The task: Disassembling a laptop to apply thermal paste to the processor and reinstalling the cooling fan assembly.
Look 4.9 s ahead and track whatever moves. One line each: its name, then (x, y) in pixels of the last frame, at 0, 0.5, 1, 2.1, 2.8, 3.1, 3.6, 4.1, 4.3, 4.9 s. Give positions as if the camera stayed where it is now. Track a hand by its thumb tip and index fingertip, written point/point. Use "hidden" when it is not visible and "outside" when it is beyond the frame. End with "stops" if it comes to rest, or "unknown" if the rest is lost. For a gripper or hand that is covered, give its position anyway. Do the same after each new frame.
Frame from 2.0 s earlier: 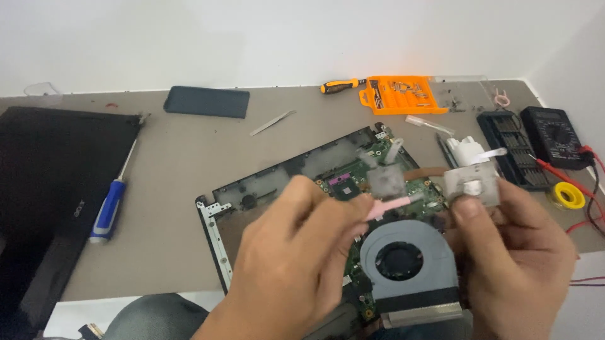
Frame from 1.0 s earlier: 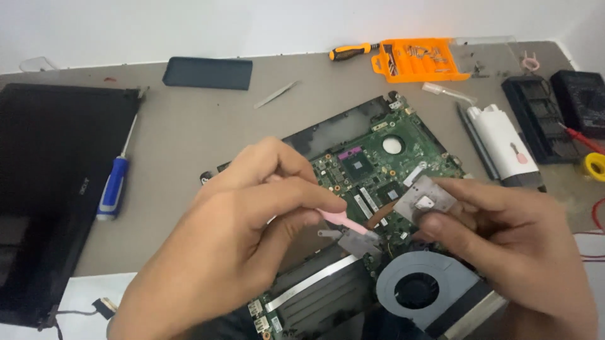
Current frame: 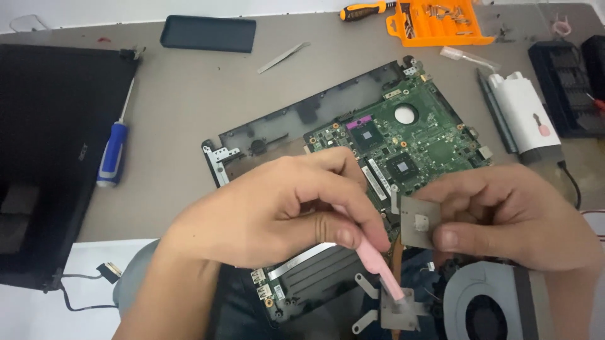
cooling fan and copper heatsink assembly: (465, 295) (468, 287) (471, 291) (466, 281) (458, 280) (439, 266) (437, 289) (486, 312) (503, 319) (521, 318)
pink-handled scraper tool: (364, 247) (359, 241) (372, 181) (385, 177) (376, 179) (339, 128) (353, 166) (406, 230) (407, 239) (398, 256)
left hand: (363, 233)/(387, 240) (363, 237)/(387, 240) (364, 171)/(386, 167) (374, 177)/(395, 161) (368, 178)/(390, 166) (320, 127)/(337, 109) (353, 178)/(358, 149) (406, 224)/(409, 223) (406, 230)/(410, 230) (405, 247)/(404, 245)
right hand: (439, 237)/(408, 201) (432, 234)/(402, 208) (430, 236)/(395, 215) (441, 214)/(407, 193) (438, 197)/(400, 191) (451, 192)/(416, 174) (424, 244)/(409, 249) (448, 290)/(441, 294) (471, 294)/(443, 298) (446, 277)/(435, 307)

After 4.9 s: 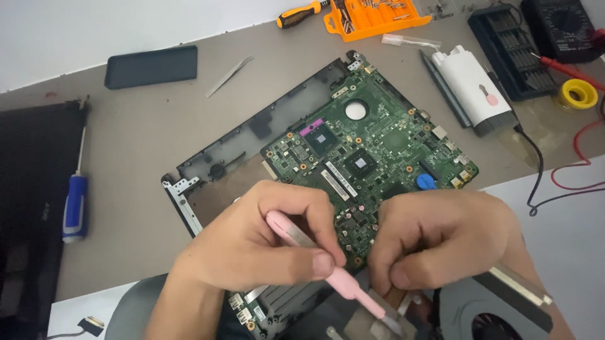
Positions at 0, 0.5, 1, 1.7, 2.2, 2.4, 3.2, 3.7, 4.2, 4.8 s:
cooling fan and copper heatsink assembly: (463, 310) (482, 315) (481, 316) (482, 322) (466, 308) (466, 303) (455, 298) (444, 293) (431, 285) (428, 286)
pink-handled scraper tool: (331, 272) (335, 290) (328, 289) (319, 282) (300, 269) (292, 256) (283, 261) (278, 259) (277, 260) (277, 253)
left hand: (337, 262)/(337, 259) (341, 279)/(339, 279) (337, 271)/(329, 273) (331, 270)/(323, 271) (309, 270)/(308, 267) (303, 252)/(300, 254) (295, 261)/(286, 265) (296, 263)/(283, 267) (293, 266)/(281, 270) (292, 259)/(282, 266)
right hand: (390, 279)/(386, 311) (409, 291)/(415, 312) (408, 292)/(412, 316) (406, 293)/(412, 312) (395, 273)/(404, 296) (398, 267)/(408, 289) (394, 252)/(419, 274) (388, 244)/(413, 272) (379, 235)/(406, 263) (379, 237)/(402, 266)

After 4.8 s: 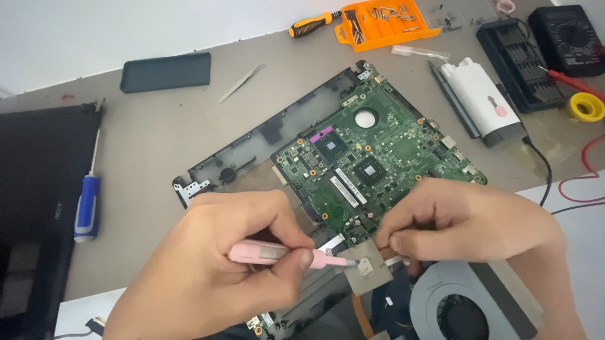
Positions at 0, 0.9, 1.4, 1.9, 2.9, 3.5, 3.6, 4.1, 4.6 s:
cooling fan and copper heatsink assembly: (437, 293) (423, 270) (398, 255) (401, 258) (404, 266) (409, 267) (404, 266) (393, 227) (372, 199)
pink-handled scraper tool: (291, 256) (123, 142) (257, 208) (279, 215) (274, 222) (272, 222) (266, 228) (110, 148) (128, 150)
left hand: (306, 262)/(297, 268) (181, 158)/(187, 126) (276, 219)/(302, 195) (305, 219)/(317, 199) (306, 225)/(315, 209) (301, 222)/(312, 206) (301, 227)/(311, 212) (160, 136)/(159, 137) (173, 137)/(165, 122)
right hand: (389, 243)/(411, 272) (388, 209)/(388, 235) (373, 198)/(376, 224) (378, 202)/(368, 221) (374, 216)/(389, 242) (375, 215)/(407, 240) (374, 214)/(397, 240) (389, 165)/(393, 200) (386, 139)/(394, 168)

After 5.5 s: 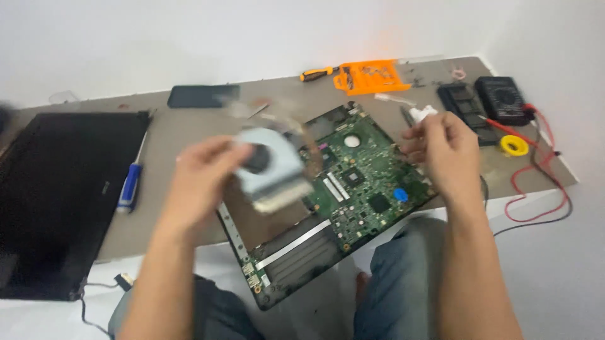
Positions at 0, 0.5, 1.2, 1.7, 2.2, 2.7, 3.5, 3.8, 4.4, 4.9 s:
cooling fan and copper heatsink assembly: (269, 161) (213, 135) (265, 213) (240, 163) (235, 160) (241, 160) (237, 162) (239, 163) stops
translucent plastic sheet with round hole: (481, 169) (481, 169) (486, 171) (490, 173) (482, 163) (355, 133) (345, 140) (347, 140) (348, 141) (351, 142)
left hand: (248, 150)/(254, 156) (198, 159)/(203, 150) (247, 215)/(237, 207) (218, 152)/(227, 153) (212, 149)/(214, 133) (216, 151)/(221, 157) (214, 152)/(216, 157) (215, 151)/(220, 158) (216, 153)/(220, 161) (216, 156)/(222, 164)
right hand: (428, 118)/(413, 137) (391, 234)/(424, 189) (423, 207)/(423, 201) (482, 190)/(482, 181) (517, 154)/(500, 170) (389, 141)/(373, 127) (352, 153)/(341, 144) (353, 150)/(342, 141) (352, 153)/(342, 141) (367, 147)/(367, 133)

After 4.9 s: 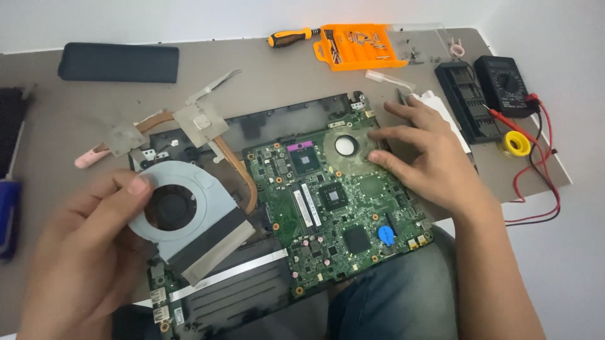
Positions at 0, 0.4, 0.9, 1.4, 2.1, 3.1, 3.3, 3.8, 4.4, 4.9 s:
cooling fan and copper heatsink assembly: (186, 195) (189, 195) (188, 197) (186, 197) (187, 198) (193, 198) (192, 202) (195, 201) (205, 210) (227, 186)
left hand: (146, 181)/(158, 193) (147, 182)/(154, 192) (145, 185)/(149, 197) (140, 183)/(150, 198) (142, 187)/(147, 197) (149, 187)/(154, 203) (150, 196)/(157, 202) (148, 189)/(156, 198) (152, 204)/(161, 213) (177, 191)/(182, 183)
right hand: (373, 160)/(371, 138) (373, 154)/(365, 131) (372, 154)/(366, 131) (377, 144)/(357, 121) (343, 157)/(328, 145) (395, 138)/(374, 126) (397, 138)/(373, 130) (381, 148)/(350, 134) (433, 150)/(390, 135) (452, 128)/(421, 114)

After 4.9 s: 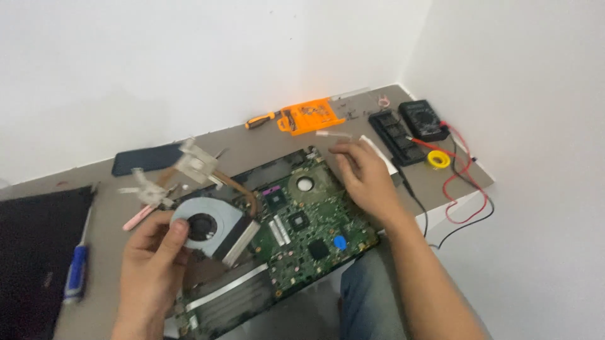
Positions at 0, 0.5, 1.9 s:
cooling fan and copper heatsink assembly: (213, 217) (321, 176) (300, 192)
left hand: (183, 222)/(186, 219) (292, 176)/(306, 153) (269, 198)/(268, 192)
right hand: (343, 159)/(327, 154) (342, 163)/(330, 169) (319, 182)/(329, 171)

